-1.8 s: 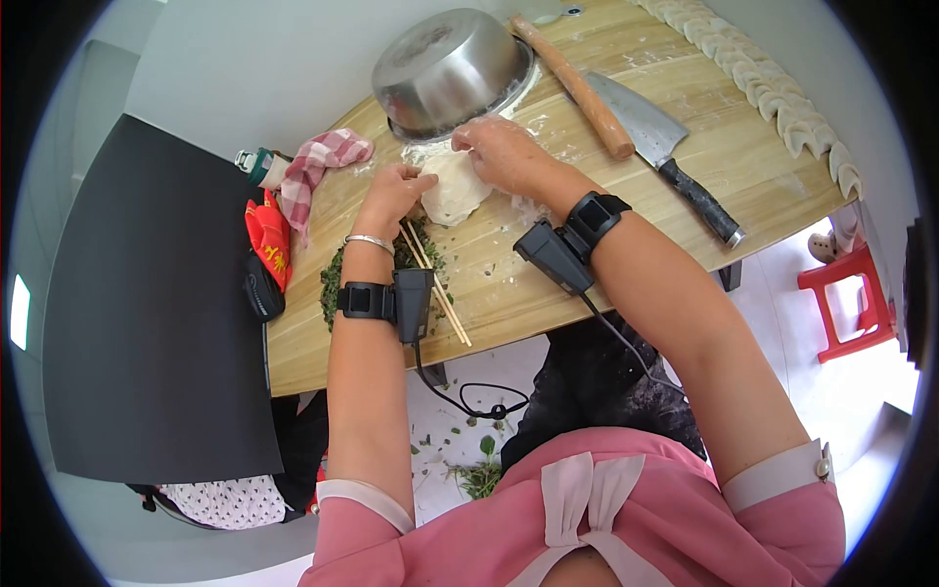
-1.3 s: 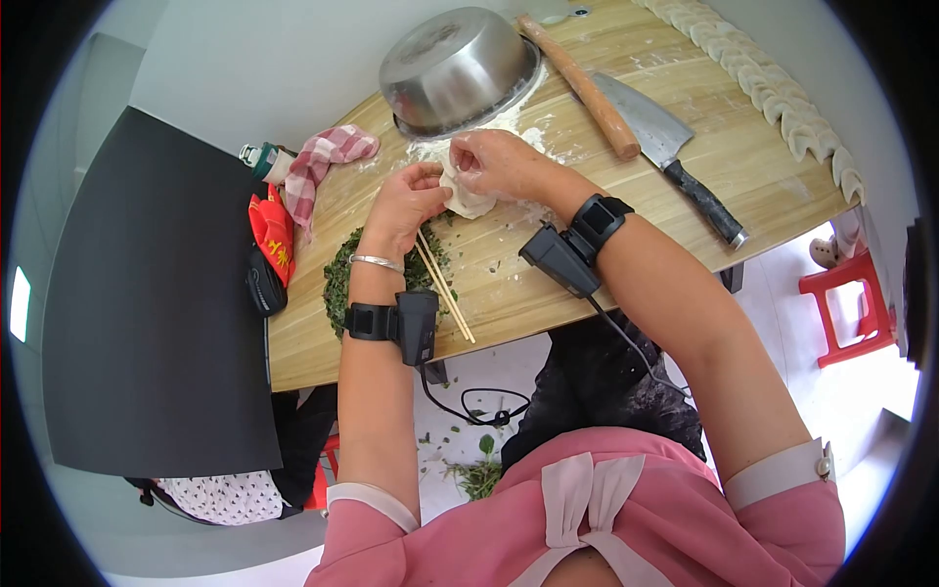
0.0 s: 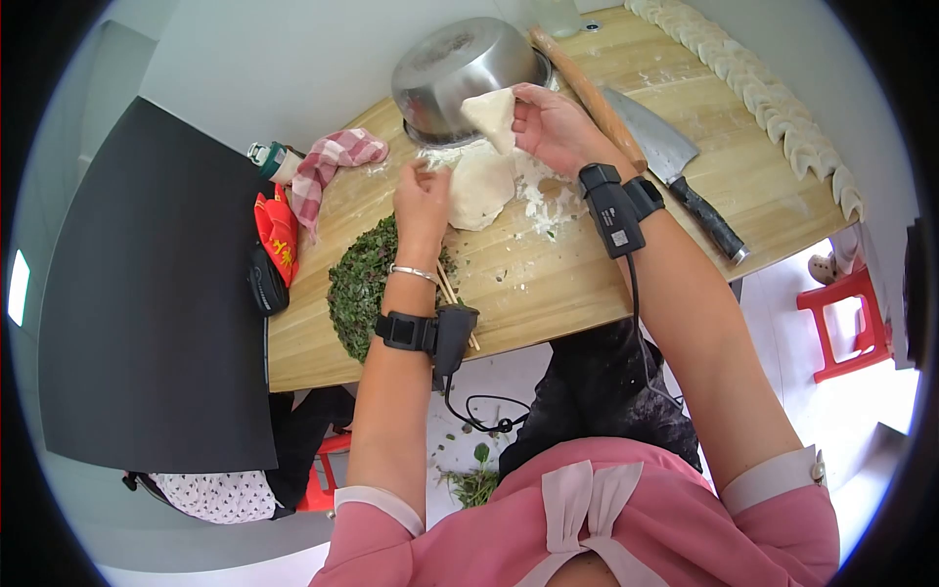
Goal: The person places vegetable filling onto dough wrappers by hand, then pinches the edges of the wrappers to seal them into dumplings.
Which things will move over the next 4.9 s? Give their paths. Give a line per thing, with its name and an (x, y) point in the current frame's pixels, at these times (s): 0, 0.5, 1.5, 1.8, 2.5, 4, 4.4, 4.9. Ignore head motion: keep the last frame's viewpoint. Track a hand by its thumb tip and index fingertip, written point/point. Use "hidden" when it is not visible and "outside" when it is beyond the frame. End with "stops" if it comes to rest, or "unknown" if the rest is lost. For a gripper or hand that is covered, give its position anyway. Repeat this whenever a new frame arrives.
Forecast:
round dough wrapper: (491, 117) (482, 212) (330, 298) (337, 306) (400, 263) (474, 165) (473, 166) (486, 162)
pinch of chopped green filling: hidden hidden hidden (401, 260) (388, 268) (470, 164) (473, 165) hidden
left hand: (459, 182)/(439, 171) (458, 193)/(483, 181) (292, 316)/(303, 285) (300, 321)/(309, 289) (351, 264)/(373, 231) (434, 150)/(468, 132) (422, 150)/(470, 129) (501, 160)/(507, 140)
right hand: (513, 87)/(500, 90) (454, 168)/(456, 175) (418, 287)/(417, 265) (407, 271)/(403, 255) (390, 247)/(379, 243) (501, 177)/(499, 166) (499, 169)/(498, 163) (504, 148)/(511, 141)

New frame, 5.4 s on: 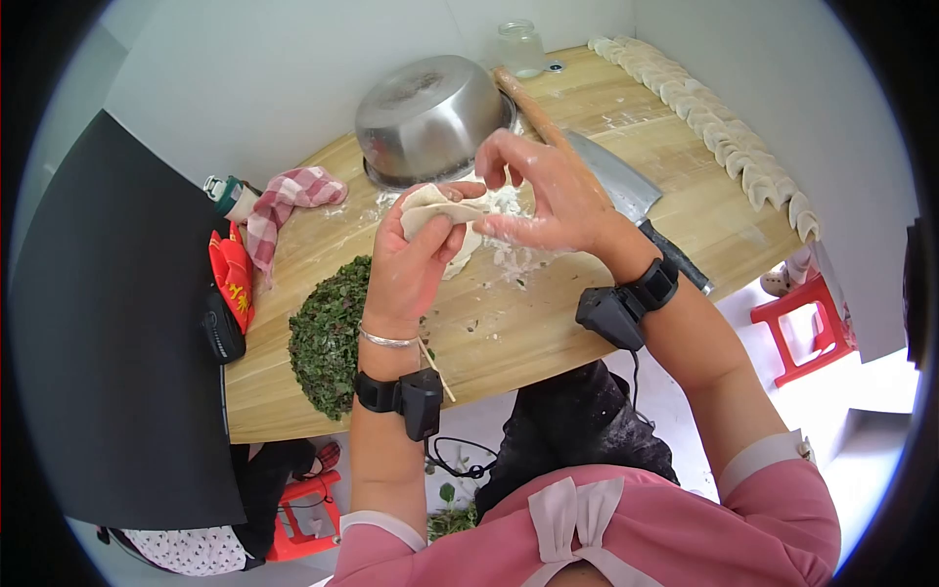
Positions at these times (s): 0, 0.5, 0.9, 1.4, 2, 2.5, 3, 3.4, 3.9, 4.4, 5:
round dough wrapper: (439, 210) (429, 216) (423, 214) (433, 220) (441, 217) (446, 213) (451, 217) (450, 221) (457, 229) (487, 210) (470, 225)
left hand: (447, 210)/(449, 184) (436, 221)/(437, 190) (434, 216)/(436, 190) (448, 223)/(446, 200) (441, 214)/(445, 196) (447, 216)/(450, 199) (450, 213)/(456, 207) (451, 214)/(454, 208) (463, 223)/(466, 216) (446, 198)/(467, 180) (479, 224)/(488, 206)
right hand: (483, 216)/(496, 178) (473, 243)/(498, 220) (472, 227)/(474, 214) (467, 245)/(502, 224) (472, 241)/(469, 214) (474, 221)/(486, 211) (472, 223)/(486, 205) (472, 225)/(477, 206) (474, 226)/(475, 209) (485, 186)/(494, 185) (474, 217)/(489, 214)

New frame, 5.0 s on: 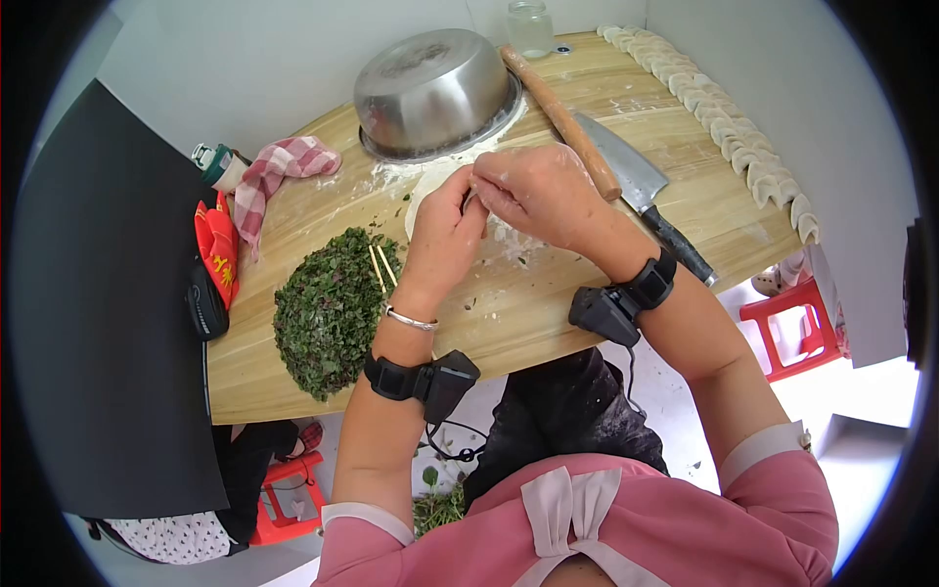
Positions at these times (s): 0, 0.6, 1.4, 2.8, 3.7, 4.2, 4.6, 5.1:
round dough wrapper: (475, 197) (454, 186) (453, 175) (463, 194) (474, 192) (475, 196) (466, 198) (459, 195)
left hand: (485, 196)/(495, 179) (444, 173)/(461, 164) (447, 173)/(454, 159) (459, 185)/(458, 177) (465, 189)/(475, 178) (476, 197)/(486, 192) (473, 188)/(488, 185) (461, 179)/(479, 176)
right hand: (482, 187)/(497, 185) (488, 199)/(514, 176) (484, 182)/(502, 175) (481, 205)/(504, 187) (493, 149)/(506, 171) (487, 168)/(500, 178) (481, 178)/(491, 179) (479, 171)/(495, 182)

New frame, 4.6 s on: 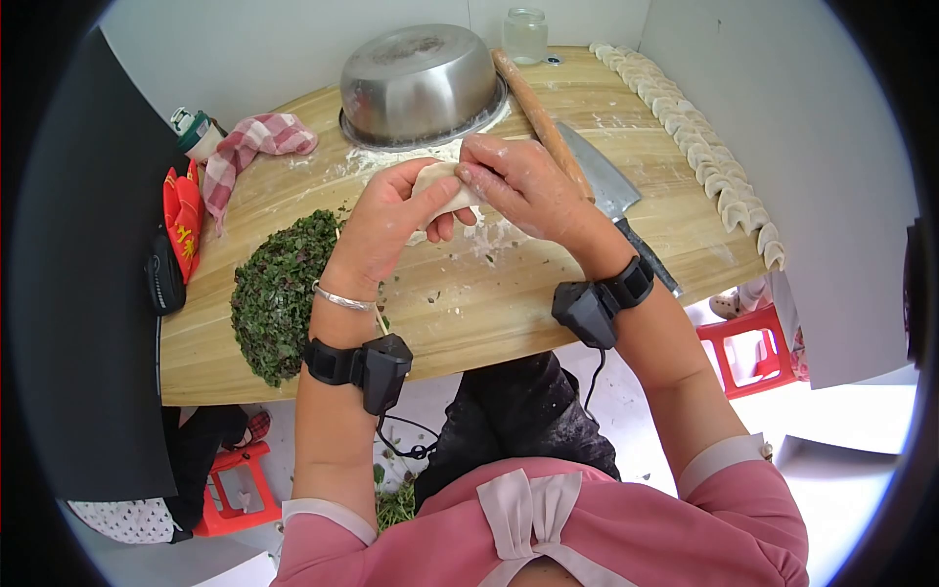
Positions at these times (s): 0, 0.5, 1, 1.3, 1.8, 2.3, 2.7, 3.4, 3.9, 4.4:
round dough wrapper: (446, 188) (440, 185) (437, 177) (451, 175) (453, 179) (465, 168) (469, 163) (459, 164) (466, 151) (481, 130)
left hand: (456, 179)/(469, 178) (445, 168)/(461, 168) (420, 149)/(448, 155) (431, 154)/(447, 169) (421, 148)/(452, 167) (428, 151)/(450, 183) (439, 161)/(450, 193) (469, 187)/(465, 155) (459, 172)/(459, 143) (439, 165)/(428, 121)
right hand: (464, 170)/(473, 173) (464, 163)/(476, 176) (467, 161)/(478, 169) (476, 145)/(476, 167) (471, 155)/(473, 167) (477, 135)/(475, 154) (485, 129)/(481, 146) (470, 161)/(467, 161) (479, 160)/(481, 138) (499, 142)/(498, 118)

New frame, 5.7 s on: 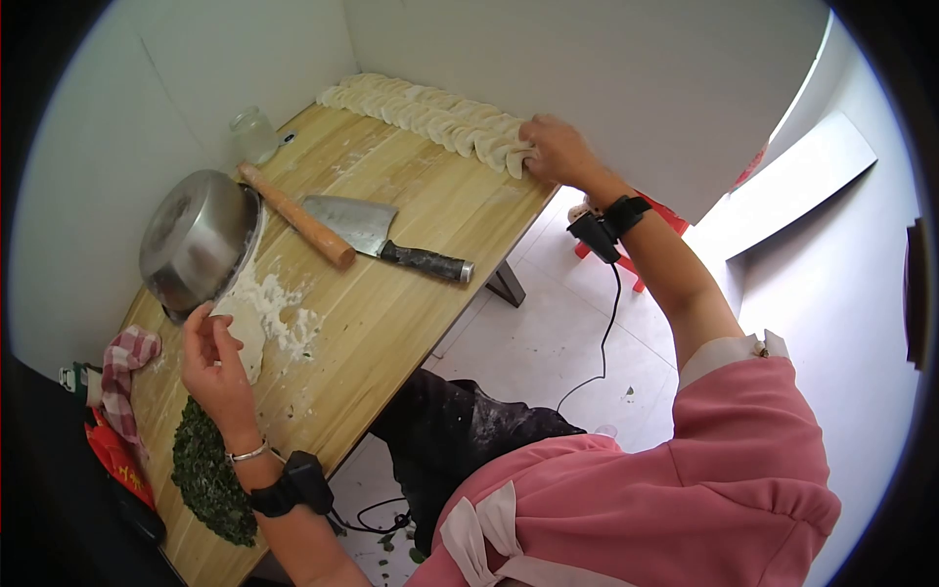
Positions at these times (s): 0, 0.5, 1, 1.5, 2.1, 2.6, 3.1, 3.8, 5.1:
round dough wrapper: hidden (243, 340) (243, 340) (243, 340) (243, 340) (270, 342) (272, 345) (261, 354) (248, 342)
stack of dough wrappers: (244, 335) (244, 335) (244, 335) (244, 335) (244, 335) (263, 342) (260, 343) (250, 353) (242, 346)
left hand: (217, 327)/(210, 306) (143, 359)/(135, 356) (134, 370)/(129, 369) (201, 351)/(198, 343) (203, 338)/(207, 336) (220, 334)/(219, 334) (229, 346)/(217, 332) (216, 346)/(202, 336) (227, 357)/(194, 330)
right hand: (531, 152)/(530, 141) (305, 150)/(306, 146) (228, 323)/(216, 318) (241, 298)/(241, 297) (249, 309)/(249, 309) (245, 317)/(242, 315) (245, 336)/(251, 321) (244, 359)/(251, 346) (249, 356)/(244, 328)

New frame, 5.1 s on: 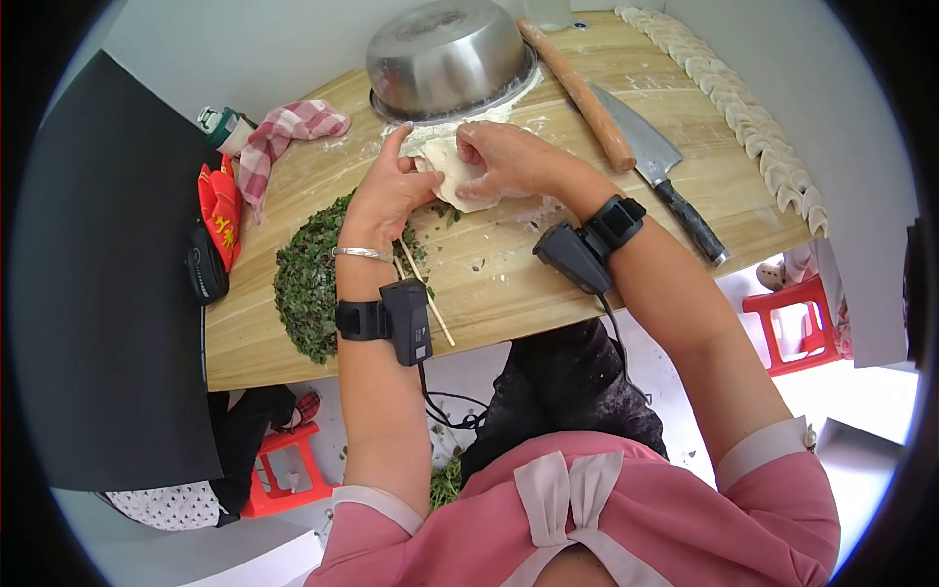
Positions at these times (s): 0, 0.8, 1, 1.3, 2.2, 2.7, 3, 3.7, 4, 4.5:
round dough wrapper: (464, 175) (456, 161) (470, 144) (487, 109) (369, 121) (257, 277) (268, 295) (316, 280) (327, 277) (346, 252)
stack of dough wrappers: (455, 175) (453, 179) (452, 175) (447, 173) (431, 187) stops
pinch of chopped green filling: hidden hidden hidden hidden hidden hidden (363, 261) (302, 265) (312, 284) (335, 258)
left hand: (443, 174)/(412, 131) (450, 177)/(417, 131) (443, 183)/(415, 132) (428, 188)/(411, 140) (335, 114)/(356, 90) (212, 304)/(225, 262) (227, 324)/(238, 285) (265, 287)/(280, 255) (274, 284)/(293, 249) (292, 260)/(318, 220)
right hand: (466, 188)/(477, 159) (461, 159)/(466, 163) (481, 117)/(476, 126) (513, 77)/(497, 79) (462, 104)/(464, 102) (373, 314)/(375, 264) (373, 275)/(366, 259) (312, 259)/(304, 248) (304, 267)/(296, 257) (327, 231)/(335, 221)

